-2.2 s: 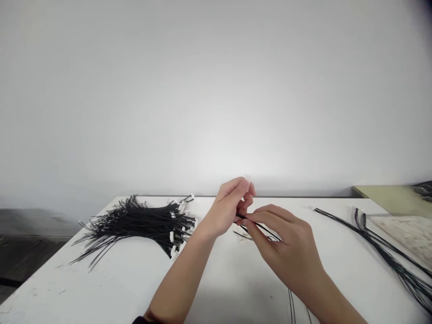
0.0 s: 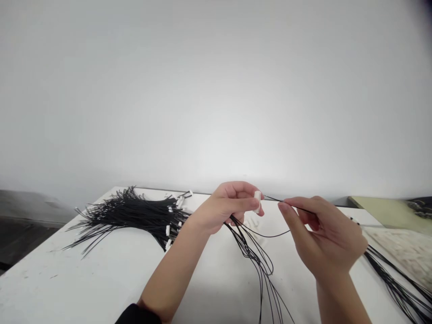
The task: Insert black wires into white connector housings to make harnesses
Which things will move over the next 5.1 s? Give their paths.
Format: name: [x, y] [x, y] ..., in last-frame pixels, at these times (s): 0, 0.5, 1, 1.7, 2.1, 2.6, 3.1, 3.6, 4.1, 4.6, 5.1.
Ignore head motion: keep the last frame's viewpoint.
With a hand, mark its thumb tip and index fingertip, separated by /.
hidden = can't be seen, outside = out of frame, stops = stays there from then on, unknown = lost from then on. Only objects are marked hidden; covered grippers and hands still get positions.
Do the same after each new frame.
small white connector housing: [258, 197] [260, 200] [260, 203] [262, 204] [264, 205] [247, 185] [242, 183] [241, 180] [245, 183] [251, 189] [245, 182]
black wire harness with white end connector: [257, 249] [257, 250] [257, 250] [261, 253] [264, 253] [257, 241] [255, 237] [257, 236] [256, 238] [259, 243] [253, 236]
left hand: [263, 202]/[260, 202] [266, 205]/[261, 206] [266, 208]/[259, 208] [270, 211]/[263, 210] [271, 213]/[264, 212] [250, 187]/[247, 195] [246, 176]/[242, 191] [244, 171]/[239, 188] [248, 177]/[245, 189] [257, 185]/[249, 196] [250, 179]/[242, 189]
right hand: [285, 206]/[288, 206] [286, 208]/[289, 211] [278, 210]/[280, 214] [278, 211]/[278, 212] [280, 211]/[280, 216] [264, 213]/[264, 208] [284, 222]/[277, 200] [256, 226]/[249, 232] [246, 220]/[249, 236] [246, 226]/[255, 232] [318, 214]/[310, 217]

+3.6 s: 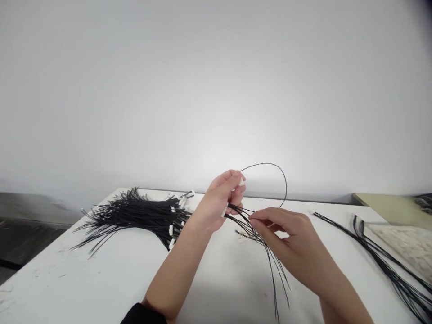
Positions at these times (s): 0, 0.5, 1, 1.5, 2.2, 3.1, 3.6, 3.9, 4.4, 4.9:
small white connector housing: [242, 179] [246, 182] [251, 187] [245, 181] [244, 180] [253, 192] [256, 196] [260, 202] stops
black wire harness with white end connector: [258, 233] [257, 236] [260, 240] [254, 233] [255, 234] [254, 241] [251, 242] [251, 243] [251, 245] [252, 247]
left hand: [244, 170]/[240, 187] [248, 175]/[246, 188] [257, 184]/[250, 194] [250, 177]/[243, 188] [249, 175]/[243, 187] [259, 198]/[251, 199] [262, 201]/[254, 205] [267, 209]/[258, 211] [267, 211]/[258, 213] [268, 212]/[261, 217]
right hand: [257, 223]/[251, 229] [247, 219]/[251, 234] [247, 224]/[257, 229] [319, 211]/[311, 214] [431, 183]/[406, 181] [293, 221]/[297, 226] [294, 218]/[294, 224] [284, 213]/[284, 206] [278, 208]/[276, 209] [276, 210]/[274, 210]

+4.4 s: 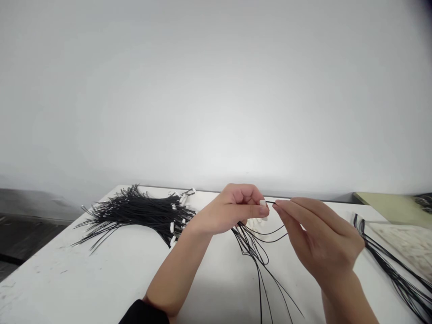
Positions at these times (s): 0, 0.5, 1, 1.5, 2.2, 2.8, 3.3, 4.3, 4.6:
small white connector housing: [263, 203] [262, 205] [267, 200] [246, 178] [247, 180] [251, 182] [244, 175] [245, 177] [246, 178]
black wire harness with white end connector: [254, 245] [254, 247] [255, 248] [256, 235] [259, 239] [258, 237] [261, 232] stops
left hand: [270, 210]/[261, 213] [271, 211]/[263, 217] [274, 205]/[266, 219] [249, 173]/[251, 190] [249, 173]/[249, 189] [253, 175]/[254, 192] [243, 168]/[246, 184] [246, 169]/[248, 187] [247, 171]/[249, 187]
right hand: [281, 208]/[280, 209] [279, 209]/[278, 210] [285, 201]/[289, 198] [266, 229]/[256, 217] [262, 222]/[265, 206] [263, 208]/[262, 204] [281, 213]/[282, 208] [344, 209]/[331, 227] [404, 191]/[380, 189]

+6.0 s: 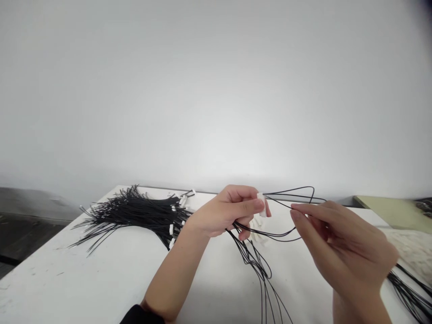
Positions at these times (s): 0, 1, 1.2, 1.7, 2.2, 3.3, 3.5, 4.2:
small white connector housing: [261, 200] [260, 199] [259, 198] [260, 199] [268, 207] [258, 184] [251, 179] [245, 176]
black wire harness with white end connector: [259, 248] [256, 251] [256, 251] [257, 252] [257, 254] [263, 242] [263, 239] [258, 229]
left hand: [268, 202]/[266, 217] [265, 198]/[263, 216] [265, 198]/[263, 217] [267, 200]/[264, 216] [277, 211]/[268, 226] [260, 182]/[260, 198] [254, 176]/[255, 192] [250, 172]/[251, 186]
right hand: [296, 218]/[296, 210] [299, 215]/[294, 208] [299, 216]/[293, 211] [300, 211]/[295, 209] [291, 213]/[287, 213] [289, 210]/[295, 202] [272, 232]/[271, 230] [260, 226]/[260, 232]

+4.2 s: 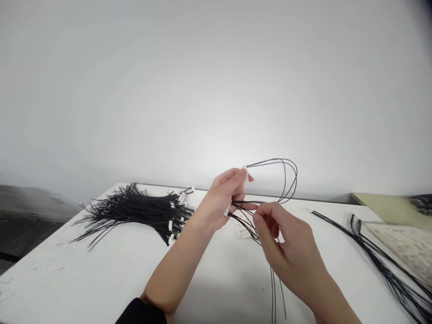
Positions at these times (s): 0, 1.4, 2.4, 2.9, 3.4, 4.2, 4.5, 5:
small white connector housing: [245, 172] [252, 184] [253, 184] [258, 187] [263, 192] [258, 184] [245, 171] [243, 170]
black wire harness with white end connector: [257, 223] [259, 220] [261, 221] [261, 226] [259, 232] [259, 230] [259, 213] [258, 212]
left hand: [249, 167]/[250, 182] [255, 177]/[252, 193] [257, 179]/[256, 193] [261, 185]/[257, 199] [267, 191]/[257, 206] [262, 179]/[257, 197] [247, 166]/[246, 182] [244, 163]/[245, 180]
right hand: [259, 221]/[259, 226] [292, 203]/[294, 215] [289, 205]/[297, 225] [292, 198]/[292, 206] [279, 201]/[277, 201] [287, 203]/[291, 200] [263, 232]/[257, 231] [256, 219]/[251, 224]

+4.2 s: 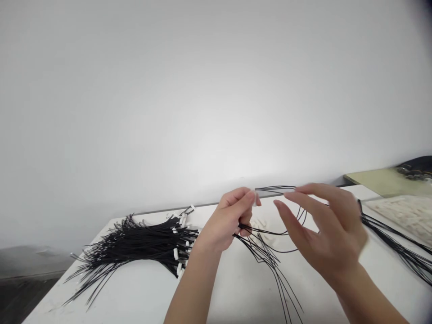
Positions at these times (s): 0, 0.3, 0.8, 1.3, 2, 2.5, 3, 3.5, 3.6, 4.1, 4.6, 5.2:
small white connector housing: [254, 193] [238, 183] [236, 183] [233, 183] [234, 183] [244, 189] [246, 190] [252, 193] [259, 199] [265, 202] [263, 201] [237, 184]
black wire harness with white end connector: [265, 243] [261, 225] [260, 223] [263, 226] [263, 227] [266, 237] [265, 237] [265, 242] [266, 246] [270, 252] [268, 250] [262, 224]
left hand: [256, 189]/[255, 207] [239, 178]/[242, 193] [236, 176]/[240, 192] [233, 176]/[237, 191] [233, 176]/[238, 191] [245, 183]/[249, 200] [248, 186]/[250, 203] [256, 193]/[258, 209] [263, 199]/[262, 216] [270, 202]/[267, 222] [267, 199]/[266, 220] [237, 179]/[243, 193]
right hand: [285, 207]/[288, 205] [269, 244]/[262, 246] [260, 230]/[257, 236] [340, 187]/[328, 188] [358, 196]/[356, 180] [283, 215]/[276, 206] [287, 208]/[280, 202] [285, 205]/[279, 200] [282, 205]/[277, 202] [281, 208]/[276, 208] [284, 208]/[277, 204] [262, 234]/[257, 234]

